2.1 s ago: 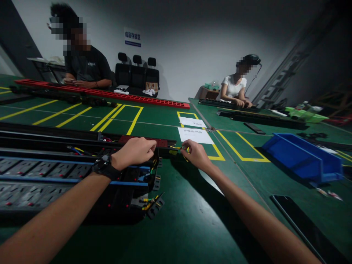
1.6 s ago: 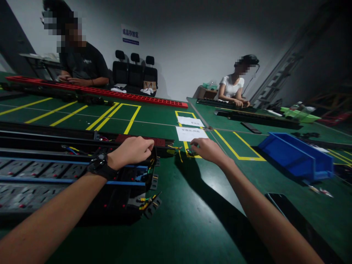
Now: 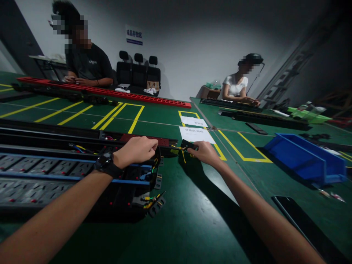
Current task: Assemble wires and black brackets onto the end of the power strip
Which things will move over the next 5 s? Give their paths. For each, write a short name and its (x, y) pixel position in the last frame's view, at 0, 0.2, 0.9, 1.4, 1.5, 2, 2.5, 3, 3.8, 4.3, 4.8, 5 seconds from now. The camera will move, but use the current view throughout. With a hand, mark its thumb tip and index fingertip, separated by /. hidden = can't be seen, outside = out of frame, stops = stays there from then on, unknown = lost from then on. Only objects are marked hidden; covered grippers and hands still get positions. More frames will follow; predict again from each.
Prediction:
black terminal block with yellow-green wire: (189, 145) (189, 146) (186, 149) (185, 151) (185, 151) (185, 152) (184, 152) (185, 150) (183, 152) stops
black mounting bracket: (156, 206) (156, 206) (156, 206) (156, 206) (156, 206) (156, 206) (156, 206) (156, 206) (164, 196) (181, 174) stops
right hand: (189, 150)/(192, 153) (189, 150)/(193, 154) (183, 155)/(182, 146) (182, 152)/(181, 149) (182, 152)/(181, 149) (182, 153)/(180, 149) (182, 153)/(180, 150) (181, 152)/(181, 150) (164, 202)/(159, 203) (190, 176)/(188, 177) (165, 200)/(149, 207) (163, 199)/(150, 207)

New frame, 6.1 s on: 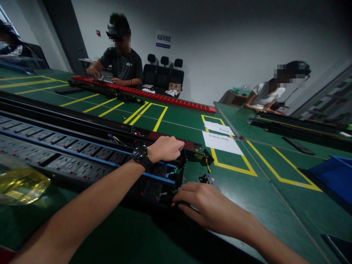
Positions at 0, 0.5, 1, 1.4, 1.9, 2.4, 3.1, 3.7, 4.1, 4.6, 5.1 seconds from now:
black mounting bracket: (206, 180) (206, 180) (206, 180) (207, 187) (214, 185) (220, 177) (214, 182) stops
short green-yellow wire: hidden hidden hidden (178, 173) (180, 178) (179, 176) (176, 174) (184, 166) (202, 182) (201, 198) (201, 198)
left hand: (177, 150)/(177, 152) (177, 150)/(178, 152) (177, 150)/(178, 152) (184, 150)/(185, 153) (180, 178)/(178, 178) (176, 175)/(173, 176) (172, 173)/(173, 174) (187, 166)/(186, 168) (208, 184)/(208, 187) (183, 155)/(180, 158) (184, 154)/(179, 154)
right hand: (183, 206)/(172, 209) (184, 198)/(180, 201) (200, 185)/(186, 171) (204, 184)/(204, 188) (216, 177)/(210, 170) (224, 169)/(220, 168) (220, 180)/(215, 173) stops

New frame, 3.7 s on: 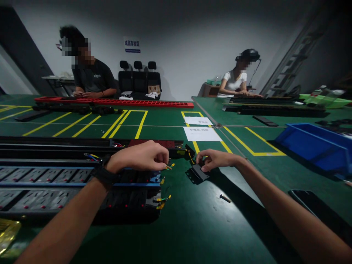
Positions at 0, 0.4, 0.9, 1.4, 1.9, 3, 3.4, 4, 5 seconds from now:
black terminal block with yellow-green wire: (190, 151) (190, 151) (190, 151) (190, 151) (190, 151) (190, 151) (192, 151) (200, 147) (195, 149)
short green-yellow wire: (169, 166) (189, 178) (191, 193) stops
left hand: (165, 168)/(166, 169) (188, 179)/(190, 181) (162, 158)/(161, 161) (165, 155)/(162, 156) (163, 156)/(161, 157) (170, 160)/(170, 159) (175, 159)/(181, 153) (169, 155)/(172, 154) (165, 150)/(164, 152)
right hand: (202, 171)/(198, 165) (202, 172)/(196, 165) (202, 173)/(197, 166) (201, 172)/(196, 165) (201, 172)/(196, 166) (201, 171)/(196, 165) (198, 151)/(199, 152) (204, 145)/(202, 149) (194, 157)/(196, 160)

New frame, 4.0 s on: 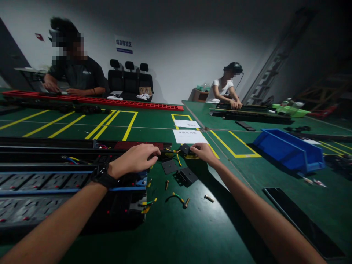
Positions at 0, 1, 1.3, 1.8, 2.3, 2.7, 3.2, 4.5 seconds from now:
brass screw: (167, 185) (167, 185) (167, 185) (167, 184) (159, 176) hidden hidden hidden
left hand: (157, 158)/(160, 156) (152, 153)/(152, 154) (153, 154)/(153, 156) (153, 155)/(153, 156) (162, 165)/(157, 167) (163, 171)/(161, 168) (146, 179)/(151, 181) (142, 199)/(143, 200)
right hand: (191, 148)/(190, 152) (181, 159)/(184, 163) (186, 159)/(190, 163) (171, 182)/(167, 184) (159, 178)/(162, 176) (160, 168)/(169, 163) (159, 199)/(157, 195) (158, 202)/(153, 203)

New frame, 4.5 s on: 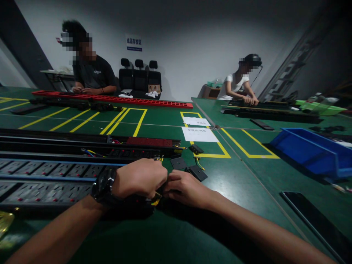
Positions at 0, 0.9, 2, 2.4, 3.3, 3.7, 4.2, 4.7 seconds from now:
left hand: (152, 191)/(153, 192) (154, 192)/(153, 195) (156, 192)/(157, 194) (155, 196)/(160, 196) (159, 196)/(150, 200) (161, 194)/(154, 198) (162, 175)/(152, 183) (190, 191)/(183, 187)
right hand: (166, 195)/(162, 196) (167, 196)/(163, 196) (167, 196)/(163, 196) (166, 194)/(164, 193) (209, 171)/(206, 173) (199, 181)/(196, 180) (201, 201)/(195, 201) (195, 195)/(197, 192)

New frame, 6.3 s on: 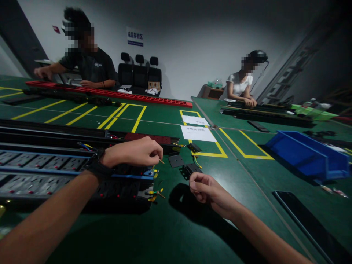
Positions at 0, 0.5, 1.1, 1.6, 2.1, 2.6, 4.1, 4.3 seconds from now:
short green-yellow wire: (161, 161) (160, 165) (156, 169) (156, 169) (159, 172) stops
left hand: (156, 160)/(160, 165) (155, 167)/(158, 169) (150, 168)/(155, 171) (149, 168)/(153, 171) (156, 172)/(158, 173) (156, 172)/(160, 172) (152, 150)/(145, 152) (153, 150)/(145, 152)
right hand: (188, 185)/(193, 186) (188, 185)/(193, 188) (188, 186)/(193, 189) (186, 189)/(191, 190) (186, 189)/(190, 190) (186, 189)/(191, 190) (227, 152)/(226, 163) (211, 181)/(218, 183)

